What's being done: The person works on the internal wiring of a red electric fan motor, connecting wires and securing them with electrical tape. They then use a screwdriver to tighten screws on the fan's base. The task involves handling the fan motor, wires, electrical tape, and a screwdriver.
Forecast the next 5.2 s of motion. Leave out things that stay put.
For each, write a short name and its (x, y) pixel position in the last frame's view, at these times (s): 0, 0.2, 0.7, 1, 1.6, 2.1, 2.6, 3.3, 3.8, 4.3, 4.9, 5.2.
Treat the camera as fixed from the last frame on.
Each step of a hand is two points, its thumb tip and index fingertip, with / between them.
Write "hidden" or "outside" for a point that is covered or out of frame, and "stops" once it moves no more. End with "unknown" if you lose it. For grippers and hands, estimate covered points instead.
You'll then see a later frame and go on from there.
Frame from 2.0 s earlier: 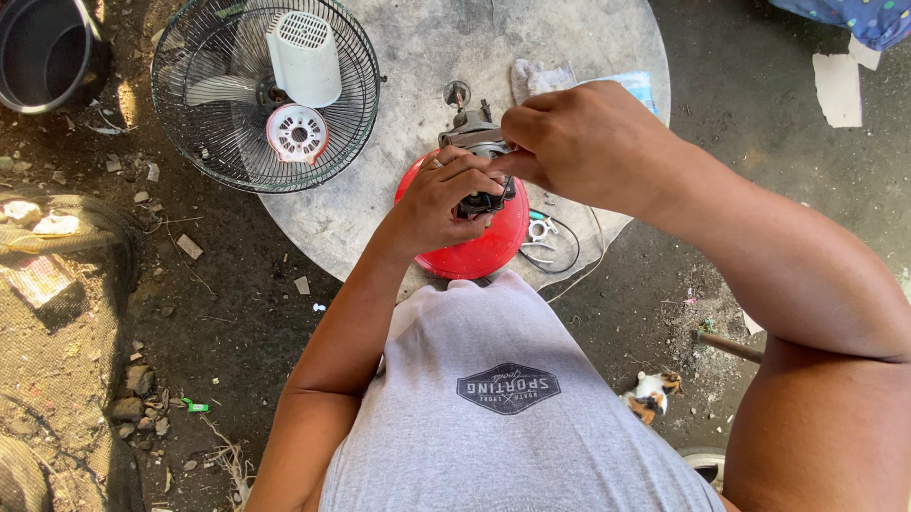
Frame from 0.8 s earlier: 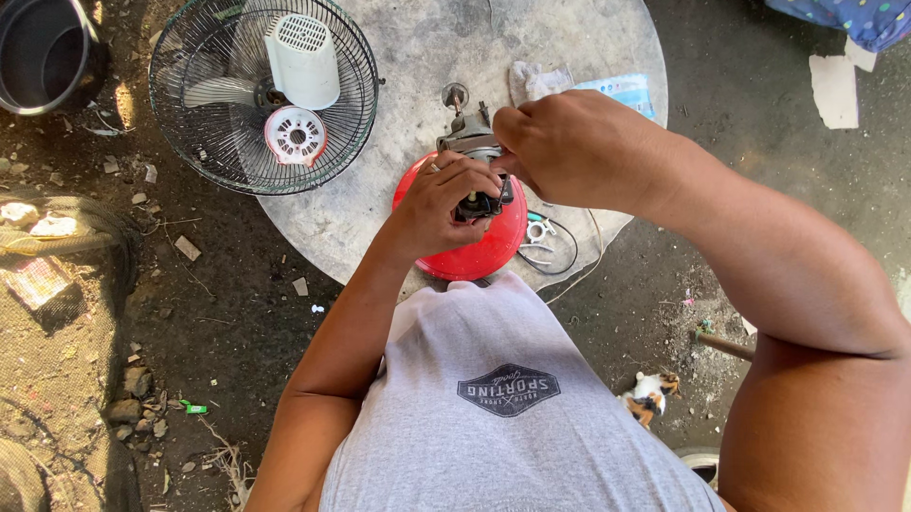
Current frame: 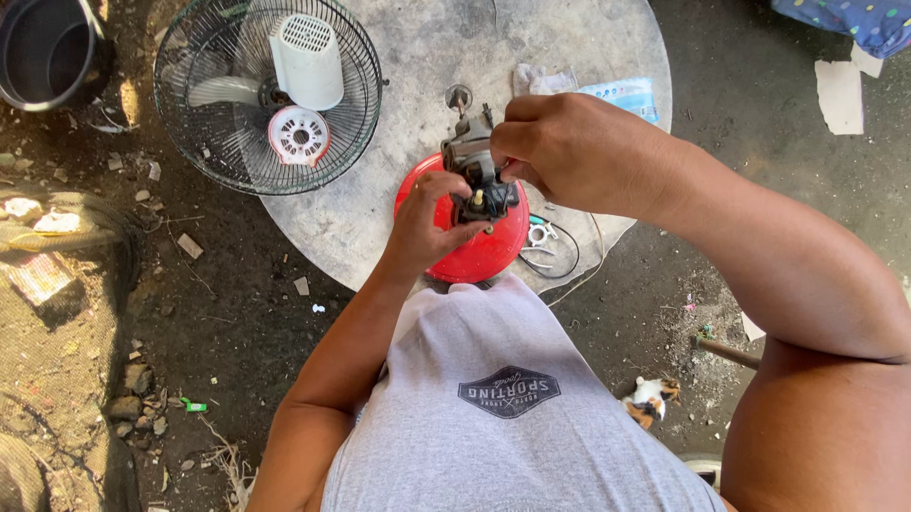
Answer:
red-handled screwdriver: (500, 171) (505, 166) (508, 140) (479, 154) (476, 152) (466, 160) (457, 169) (508, 147) (508, 149) (504, 148) (514, 147) (523, 137)
left hand: (484, 228)/(461, 188) (481, 230)/(451, 186) (487, 223)/(449, 175) (486, 220)/(448, 171) (488, 221)/(448, 168) (489, 226)/(448, 177) (485, 227)/(452, 173) (501, 180)/(500, 156) (508, 165)/(522, 151) (516, 171)/(508, 121) (512, 166)/(519, 160) (518, 166)/(516, 159)
right hand: (508, 180)/(510, 163) (508, 180)/(514, 158) (497, 167)/(497, 141) (479, 175)/(475, 152) (470, 172)/(466, 146) (452, 116)/(455, 171) (439, 134)/(448, 163) (491, 168)/(481, 132) (515, 155)/(478, 126) (511, 146)/(493, 119) (520, 164)/(504, 140) (521, 153)/(523, 127)

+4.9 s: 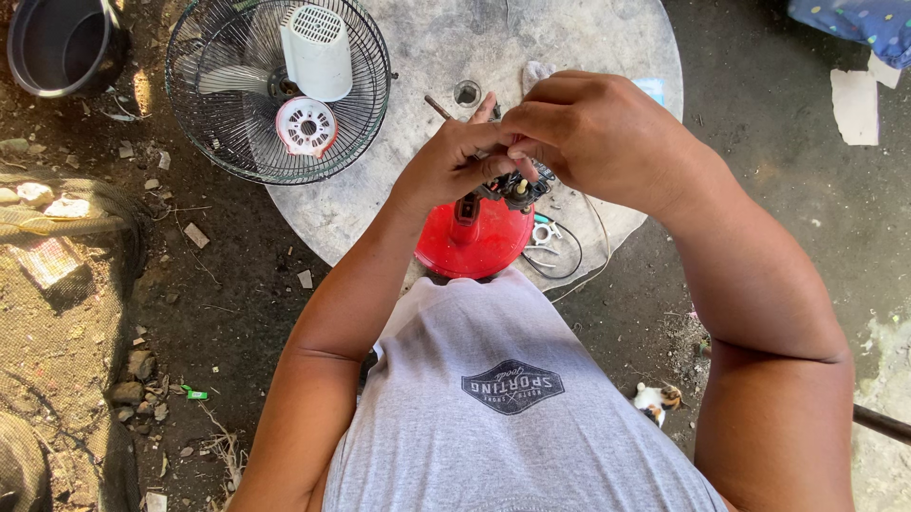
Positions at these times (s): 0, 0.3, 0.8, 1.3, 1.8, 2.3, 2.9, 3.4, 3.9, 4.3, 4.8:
red-handled screwdriver: (518, 141) (528, 131) (525, 147) (520, 127) (520, 143) (528, 125) (520, 144) (524, 126) (518, 145) (524, 136) hidden
left hand: (517, 161)/(525, 155) (524, 161)/(522, 154) (519, 165)/(515, 145) (522, 157)/(519, 132) (522, 158)/(522, 146) (522, 157)/(524, 146) (522, 157)/(533, 144) (522, 163)/(532, 148) (522, 161)/(524, 152) (523, 163)/(530, 155) (520, 165)/(536, 140)
right hand: (524, 159)/(508, 134) (525, 147)/(528, 121) (540, 155)/(514, 151) (520, 148)/(507, 115) (551, 146)/(512, 134) (523, 148)/(514, 118) (535, 150)/(491, 132) (509, 140)/(541, 122) (539, 153)/(521, 141) (525, 155)/(520, 135) (510, 145)/(532, 126)

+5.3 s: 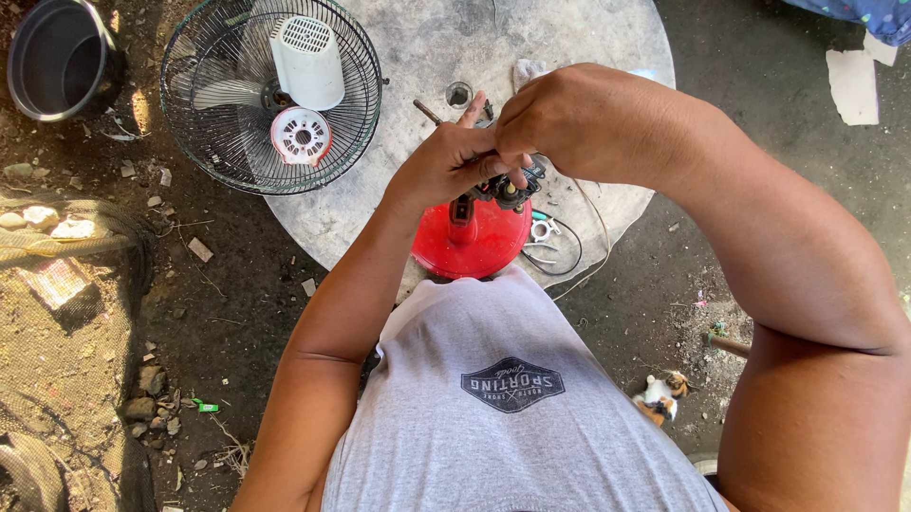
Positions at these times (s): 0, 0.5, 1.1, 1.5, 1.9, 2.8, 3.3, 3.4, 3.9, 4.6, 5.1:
red fan stand with motor: (468, 215) (470, 216) (471, 216) (472, 218) (469, 220) (474, 215) (478, 223) (477, 223) (483, 235) stops
left hand: (514, 163)/(522, 162) (511, 174)/(515, 176) (507, 170)/(523, 162) (511, 172)/(509, 169) (512, 170)/(531, 167) (510, 163)/(540, 147) (516, 168)/(516, 177) (517, 167)/(524, 167) (494, 218)/(524, 164) (529, 191)/(530, 164) (517, 190)/(518, 179)
right hand: (551, 147)/(522, 161) (506, 159)/(539, 137) (497, 158)/(528, 140) (506, 163)/(501, 135) (504, 174)/(545, 142) (511, 154)/(531, 138) (492, 162)/(498, 145) (497, 145)/(498, 142) (482, 103)/(502, 150) (474, 84)/(490, 129) (479, 129)/(507, 167)

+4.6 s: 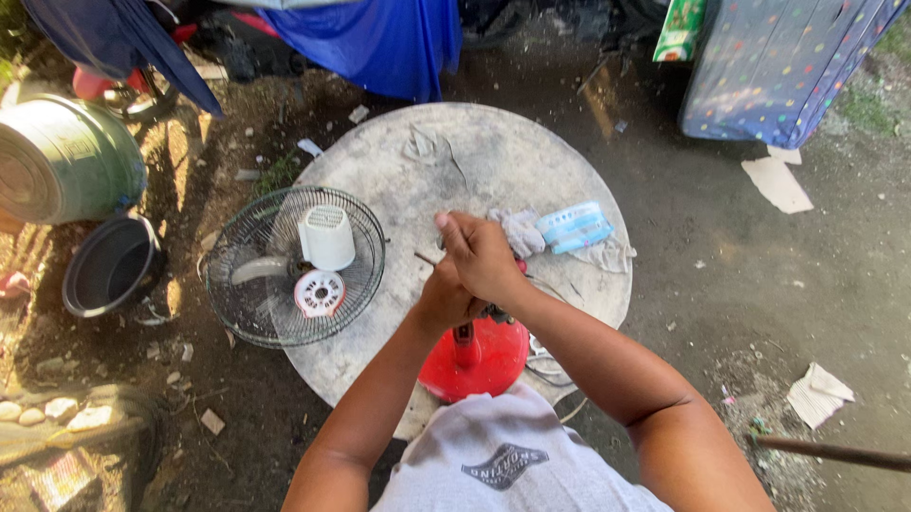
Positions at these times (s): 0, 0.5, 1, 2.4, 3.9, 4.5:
red fan stand with motor: (468, 338) (468, 340) (467, 337) (467, 323) (464, 300) (508, 271)
left hand: (500, 292)/(496, 271) (492, 295)/(490, 285) (497, 293)/(496, 273) (493, 281)/(488, 262) (442, 253)/(422, 241) (401, 249)/(406, 237)
right hand: (438, 221)/(457, 249) (449, 251)/(477, 276) (454, 231)/(461, 263) (527, 187)/(526, 210) (581, 330)/(581, 339) (575, 295)/(573, 281)

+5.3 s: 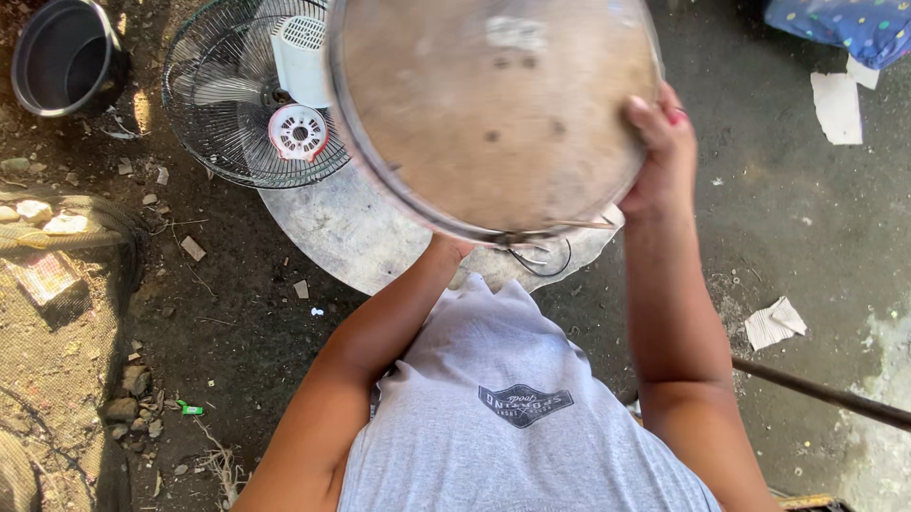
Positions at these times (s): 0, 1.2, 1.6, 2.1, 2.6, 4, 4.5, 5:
red fan stand with motor: (492, 111) (523, 116) (530, 138) (524, 172) (524, 192) (533, 207) stops
red-handled screwdriver: hidden (666, 149) (709, 146) (658, 140) (591, 172) hidden (581, 186) (575, 198)
left hand: (442, 178)/(472, 167) (440, 146)/(418, 110) (448, 177)/(424, 142) (434, 210)/(412, 168) (432, 219)/(412, 175) (445, 224)/(431, 179) stops
right hand: (630, 102)/(628, 67) (680, 114)/(683, 105) (761, 131)/(737, 127) (784, 101)/(712, 165) (654, 123)/(616, 161) (583, 170)/(577, 195) (582, 198)/(591, 183) (577, 198)/(605, 184)

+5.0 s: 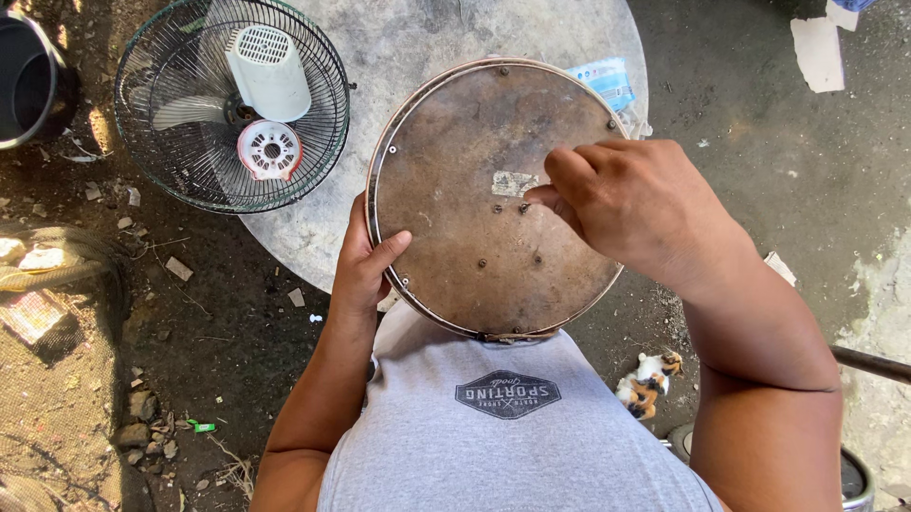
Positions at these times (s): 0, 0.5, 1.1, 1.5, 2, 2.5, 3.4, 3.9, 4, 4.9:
red fan stand with motor: (503, 199) (500, 198) (489, 199) (493, 200) (496, 201) (499, 204) (472, 179) (462, 198) (459, 202) (478, 211)
red-handled screwdriver: (535, 203) (547, 210) (521, 212) (523, 212) (524, 213) (526, 213) (620, 86) (594, 132) (587, 142) (564, 82)
left hand: (406, 236)/(387, 185) (401, 235)/(385, 181) (393, 235)/(378, 183) (397, 236)/(382, 181) (400, 231)/(389, 177) (404, 230)/(392, 173) (358, 162)/(359, 116) (342, 105)/(340, 88) (376, 77)/(370, 63) (508, 137)/(489, 56)
right hand: (536, 204)/(565, 184) (588, 231)/(565, 215) (569, 220)/(570, 224) (553, 228)/(567, 227) (553, 239)/(583, 245) (589, 219)/(599, 213) (580, 99)/(618, 88) (563, 143)/(593, 128) (557, 152)/(583, 139) outside/(607, 49)

